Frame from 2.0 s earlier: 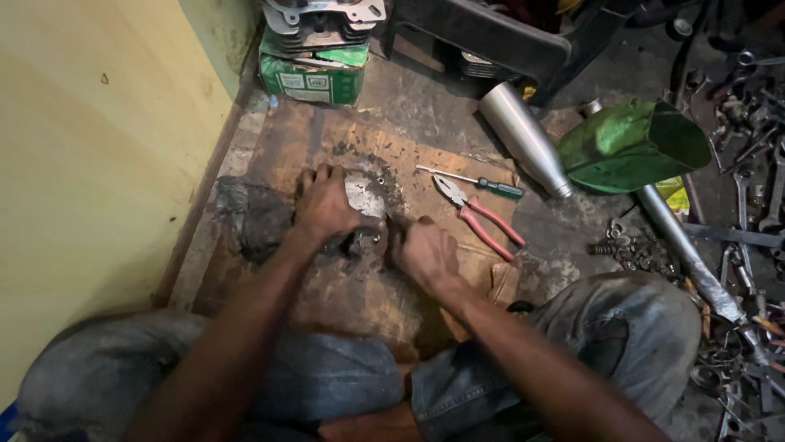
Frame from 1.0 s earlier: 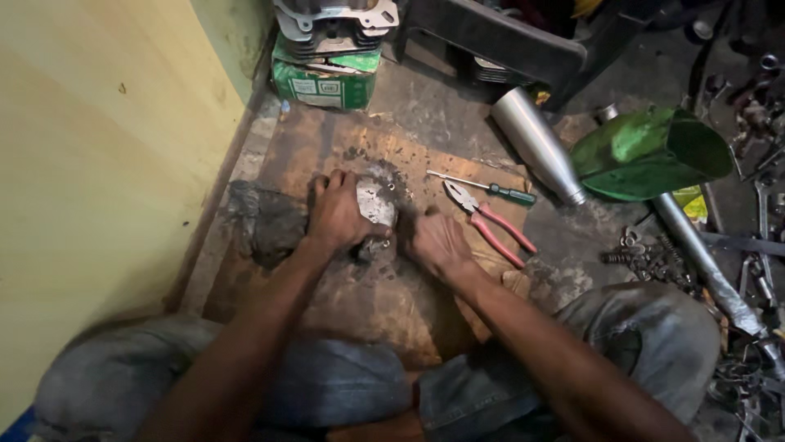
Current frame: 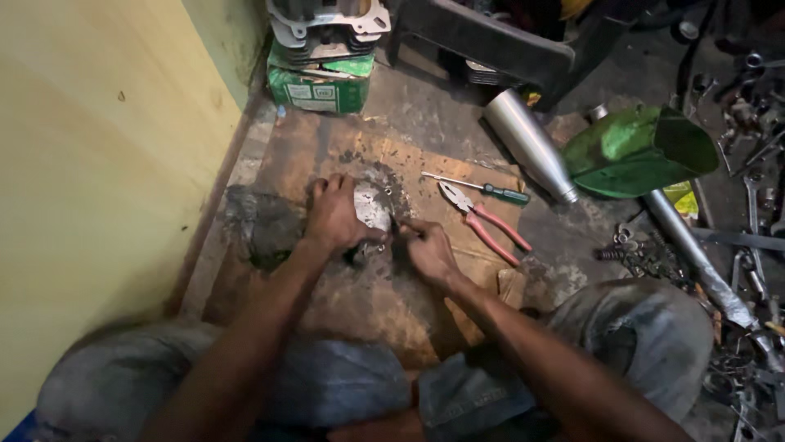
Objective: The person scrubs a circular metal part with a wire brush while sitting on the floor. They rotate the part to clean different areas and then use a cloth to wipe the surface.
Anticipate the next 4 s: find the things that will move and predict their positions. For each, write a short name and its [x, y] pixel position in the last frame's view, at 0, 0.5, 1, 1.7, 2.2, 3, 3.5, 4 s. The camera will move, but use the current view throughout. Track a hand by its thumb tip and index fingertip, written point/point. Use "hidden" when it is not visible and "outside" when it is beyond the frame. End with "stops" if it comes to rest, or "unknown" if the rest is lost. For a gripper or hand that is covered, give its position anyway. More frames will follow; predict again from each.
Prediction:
right hand: [404, 229]/[398, 220] [402, 222]/[399, 215] [400, 220]/[396, 215] [397, 226]/[393, 219] [398, 227]/[391, 213] [397, 228]/[392, 218] [395, 221]/[387, 206] [405, 224]/[396, 213]

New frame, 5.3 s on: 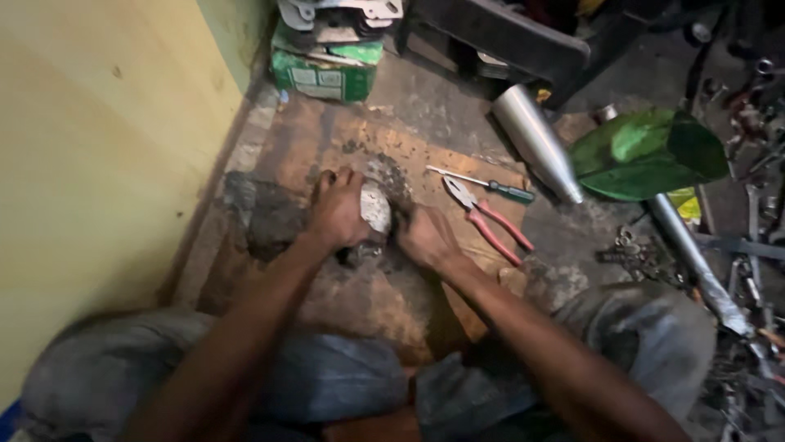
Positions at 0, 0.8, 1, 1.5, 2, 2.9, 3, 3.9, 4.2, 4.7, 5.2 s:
small dark metal scraping tool: [397, 209] [399, 205] [400, 211] [403, 217] [399, 223] [401, 223] [400, 217] [394, 226] [388, 231] [387, 236] [389, 203]
left hand: [373, 233]/[360, 182] [368, 226]/[362, 180] [373, 238]/[359, 182] [379, 235]/[348, 158] [394, 221]/[353, 170] [381, 230]/[355, 168] [377, 229]/[356, 168] [378, 237]/[353, 171] [350, 192]/[339, 157] [356, 179]/[337, 156] [354, 182]/[338, 157]
right hand: [401, 216]/[391, 199] [401, 208]/[392, 196] [409, 220]/[393, 204] [411, 219]/[405, 220] [404, 223]/[406, 223] [401, 222]/[405, 221] [401, 214]/[409, 222] [391, 222]/[391, 218] [393, 236]/[397, 238] [394, 250]/[387, 229] [389, 204]/[397, 207]

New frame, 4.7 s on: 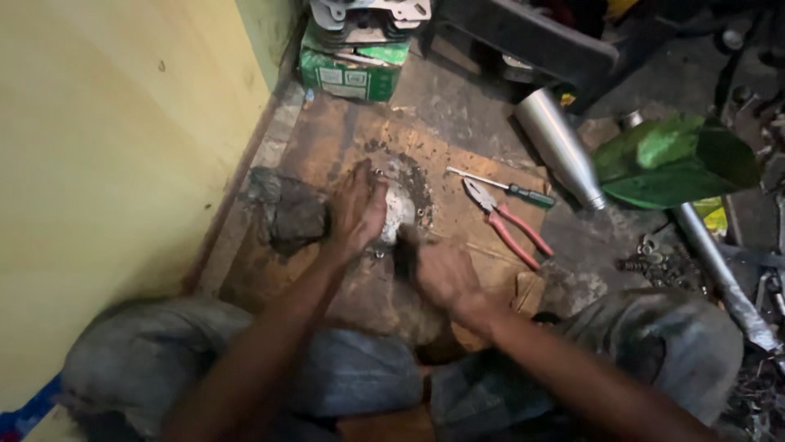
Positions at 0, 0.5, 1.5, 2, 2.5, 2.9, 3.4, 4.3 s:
small dark metal scraping tool: [408, 238] [412, 206] [418, 218] [417, 208] [420, 222] [422, 200] [427, 210] [432, 216]
left hand: [382, 182]/[364, 159] [379, 185]/[364, 160] [401, 217]/[361, 158] [405, 224]/[365, 164] stops
right hand: [415, 253]/[409, 232] [412, 207]/[419, 210] [420, 221]/[419, 223] [415, 208]/[419, 213] [422, 220]/[425, 219] [423, 197]/[427, 200] [428, 208]/[423, 216] [432, 211]/[430, 215]

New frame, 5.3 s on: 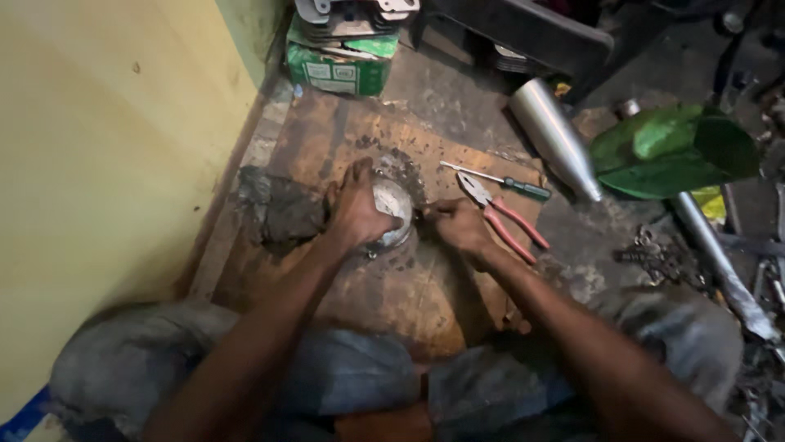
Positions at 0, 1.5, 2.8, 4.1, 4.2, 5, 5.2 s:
round metal engine cover: [385, 211] [379, 210] [380, 209] [377, 207] [377, 206] [374, 207] [369, 208]
small dark metal scraping tool: [422, 212] [416, 217] [416, 211] [409, 212] [408, 206] [392, 184] [388, 182]
left hand: [400, 221]/[365, 158] [362, 240]/[383, 148] [367, 238]/[381, 148] [368, 237]/[381, 144] [365, 231]/[383, 142] [369, 231]/[368, 158] [367, 231]/[370, 156]
right hand: [428, 213]/[424, 216] [413, 216]/[409, 208] [415, 209]/[415, 205] [412, 211]/[410, 208] [411, 207]/[408, 203] [392, 188]/[390, 179] [389, 192]/[387, 180]

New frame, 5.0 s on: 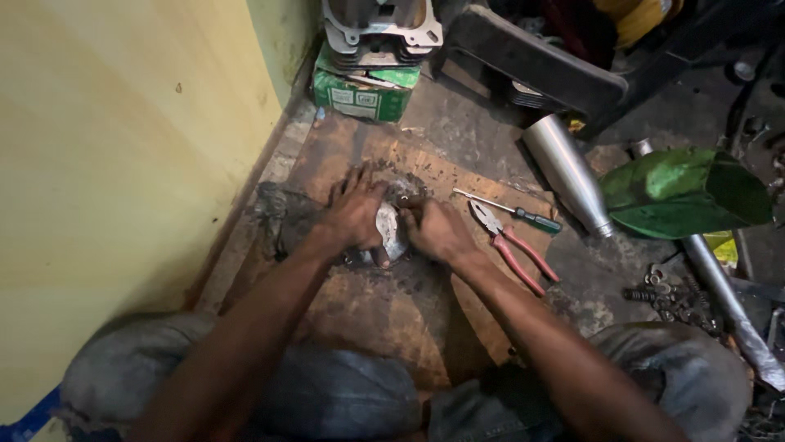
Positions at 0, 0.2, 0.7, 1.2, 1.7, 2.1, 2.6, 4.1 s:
small dark metal scraping tool: [404, 209] [400, 207] [411, 198] [432, 224] [444, 226] [443, 219] [447, 217] [416, 231]
left hand: [378, 253]/[382, 182] [376, 252]/[383, 180] [376, 244]/[404, 194] [409, 270]/[363, 188] [398, 259]/[397, 168] [403, 258]/[387, 173] [394, 263]/[391, 182] [395, 256]/[393, 171]
right hand: [403, 213]/[402, 204] [400, 217]/[399, 205] [414, 216]/[420, 183] [436, 251]/[431, 210] [468, 240]/[452, 223] [449, 236]/[463, 220] [453, 231]/[456, 218] [419, 244]/[424, 237]

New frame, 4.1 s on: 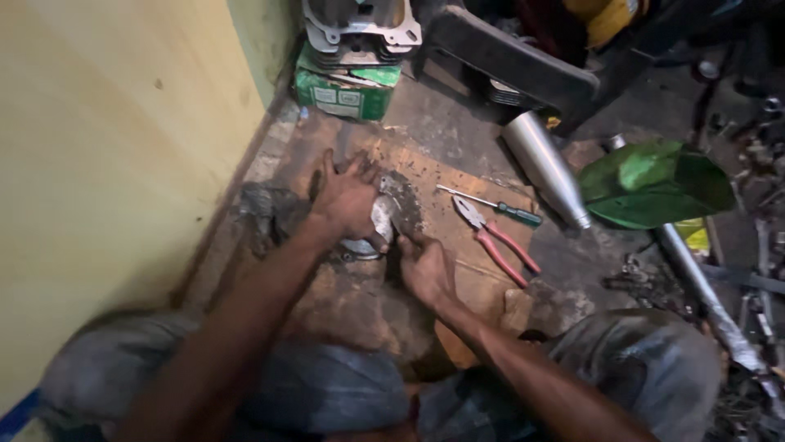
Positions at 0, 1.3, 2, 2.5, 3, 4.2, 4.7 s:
round metal engine cover: [372, 222] [375, 221] [372, 223] [372, 221] [372, 224] [363, 150] [331, 148]
small dark metal scraping tool: [400, 227] [397, 241] [396, 216] [400, 215] [402, 205] [451, 199] [452, 199]
left hand: [380, 252]/[376, 169] [378, 242]/[375, 171] [378, 249]/[376, 175] [377, 249]/[374, 175] [379, 250]/[381, 174] [344, 127]/[347, 120] [349, 204]/[341, 196]
right hand: [404, 240]/[409, 233] [397, 252]/[396, 245] [394, 212]/[413, 216] [396, 216]/[409, 217] [401, 210]/[404, 213] [442, 204]/[446, 194] [442, 208]/[447, 199]

